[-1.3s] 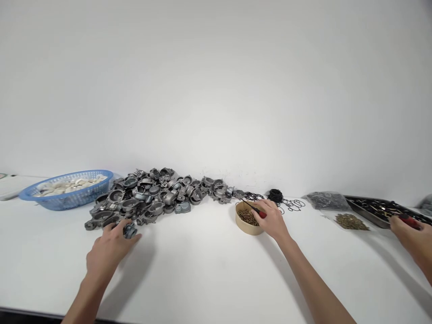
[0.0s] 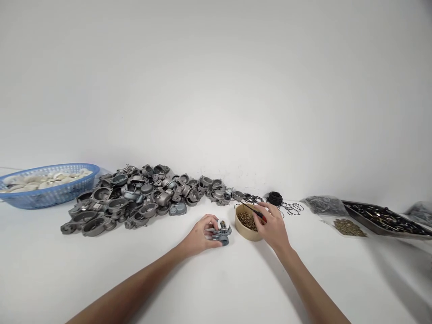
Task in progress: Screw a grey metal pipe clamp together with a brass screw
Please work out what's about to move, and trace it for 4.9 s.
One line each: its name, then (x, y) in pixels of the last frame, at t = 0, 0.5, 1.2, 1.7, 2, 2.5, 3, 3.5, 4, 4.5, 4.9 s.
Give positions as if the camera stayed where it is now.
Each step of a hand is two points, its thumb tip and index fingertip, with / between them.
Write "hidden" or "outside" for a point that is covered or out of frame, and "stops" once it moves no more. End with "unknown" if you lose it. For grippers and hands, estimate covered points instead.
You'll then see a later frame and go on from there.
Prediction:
grey metal domed clamp cover: (178, 209) (178, 209) (181, 209) (190, 216) (206, 208) (218, 229) stops
red-handled screwdriver: (258, 214) (258, 222) (258, 222) (258, 222) (258, 222) (258, 222) (258, 219) (269, 217) (274, 215) (264, 220) (257, 224)
small brass screw: hidden hidden hidden hidden hidden hidden hidden hidden (244, 214) (229, 223) (225, 229)
left hand: (222, 245)/(216, 230) (212, 239)/(217, 218) (174, 214)/(177, 212) (184, 215)/(183, 210) (199, 208)/(194, 206) (211, 221)/(212, 218) (219, 245)/(219, 219) (217, 244)/(220, 221) (216, 244)/(221, 224) (219, 241)/(222, 224) (217, 241)/(221, 224)
right hand: (255, 214)/(253, 207) (226, 243)/(224, 217) (227, 242)/(225, 219) (226, 241)/(224, 219) (225, 243)/(225, 218) (223, 246)/(225, 214) (259, 221)/(256, 215) (271, 217)/(269, 217) (276, 213)/(276, 213) (267, 215)/(268, 218) (261, 219)/(263, 221)

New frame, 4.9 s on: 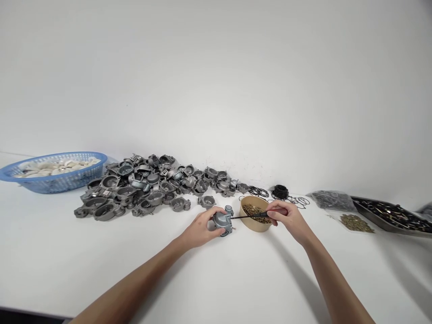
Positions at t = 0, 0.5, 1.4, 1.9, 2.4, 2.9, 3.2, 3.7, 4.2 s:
red-handled screwdriver: (268, 213) (268, 218) (270, 216) (266, 216) (265, 216) (272, 211) (275, 207) (278, 204) (279, 203)
small brass screw: (231, 219) (233, 228) (232, 225) (229, 222) (229, 222) hidden hidden hidden hidden
left hand: (223, 230)/(226, 214) (223, 231)/(226, 215) (222, 230)/(224, 215) (226, 232)/(224, 215) (226, 231)/(224, 215) (223, 231)/(226, 215) (220, 231)/(226, 216) (212, 230)/(225, 217) (229, 241)/(226, 217)
right hand: (267, 211)/(269, 213) (267, 215)/(271, 218) (271, 212)/(272, 214) (267, 213)/(267, 214) (265, 214)/(266, 214) (273, 208)/(273, 208) (272, 205)/(275, 206) (279, 200)/(280, 202) (282, 198)/(282, 201)

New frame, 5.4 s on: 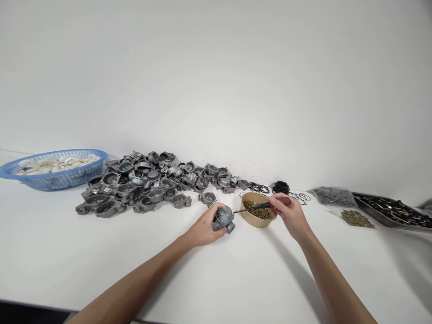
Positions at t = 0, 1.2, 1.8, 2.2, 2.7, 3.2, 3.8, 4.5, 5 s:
grey metal clamp body with white insert: (225, 223) (226, 223) (226, 224) (226, 223) (226, 223) (226, 224) (223, 225) (220, 230) (220, 230)
red-handled screwdriver: (270, 204) (270, 204) (271, 204) (271, 204) (269, 204) (270, 205) (272, 195) (244, 193) (240, 194)
small brass screw: (234, 212) (234, 212) (234, 213) (234, 213) (233, 214) (232, 214) (232, 216) (230, 222) (230, 223)
right hand: (271, 198)/(270, 202) (271, 199)/(270, 201) (272, 198)/(272, 202) (272, 198)/(272, 202) (271, 199)/(270, 202) (270, 200)/(269, 202) (273, 191)/(272, 192) (247, 192)/(243, 177) (240, 191)/(236, 178)

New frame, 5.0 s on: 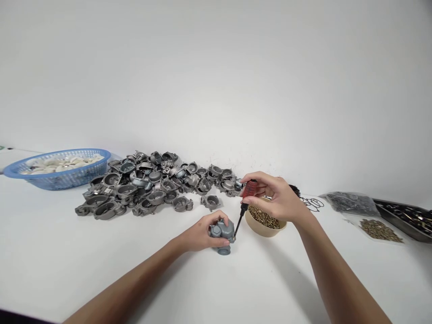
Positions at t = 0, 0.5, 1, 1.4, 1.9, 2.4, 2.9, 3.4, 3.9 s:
right hand: (246, 199)/(241, 184) (246, 203)/(236, 185) (244, 206)/(232, 188) (243, 203)/(231, 184) (245, 200)/(233, 184) (247, 202)/(236, 186) (247, 208)/(238, 188) (246, 204)/(233, 184) (246, 204)/(237, 186)

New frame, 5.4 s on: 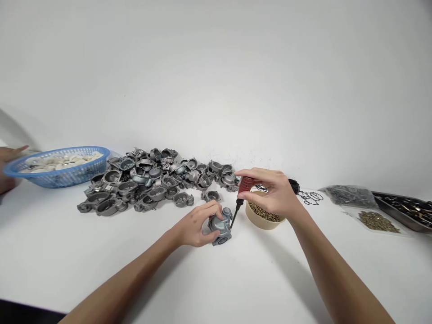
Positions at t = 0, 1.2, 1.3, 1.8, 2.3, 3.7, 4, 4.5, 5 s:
red-handled screwdriver: (241, 198) (236, 202) (238, 202) (236, 205) (235, 202) (240, 197) (262, 188) (277, 202) (280, 204)
right hand: (240, 194)/(235, 177) (238, 202)/(226, 184) (238, 203)/(227, 184) (239, 204)/(227, 183) (236, 201)/(227, 179) (240, 195)/(232, 179) (262, 187)/(268, 179) (276, 204)/(274, 200) (234, 235)/(230, 210)

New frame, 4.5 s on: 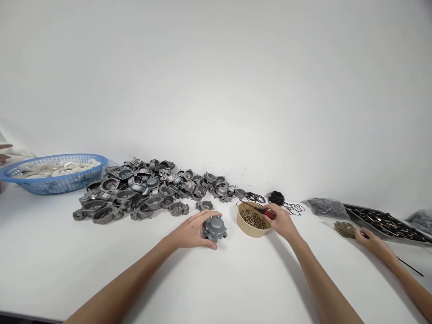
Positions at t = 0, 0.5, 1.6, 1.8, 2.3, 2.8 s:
grey metal clamp body with white insert: (215, 232) (215, 235) (225, 245) (226, 245) (300, 206) (307, 218)
grey metal domed clamp cover: (215, 225) (214, 228) (226, 239) (228, 241) (302, 201) (308, 214)
left hand: (215, 251)/(220, 216) (216, 250)/(220, 210) (218, 253)/(224, 215) (217, 231)/(222, 221) (214, 221)/(209, 236) (213, 225)/(205, 238)
right hand: (263, 213)/(262, 210) (228, 239)/(224, 217) (231, 258)/(216, 234) (230, 259)/(216, 234) (288, 205)/(304, 191) (297, 210)/(315, 208)

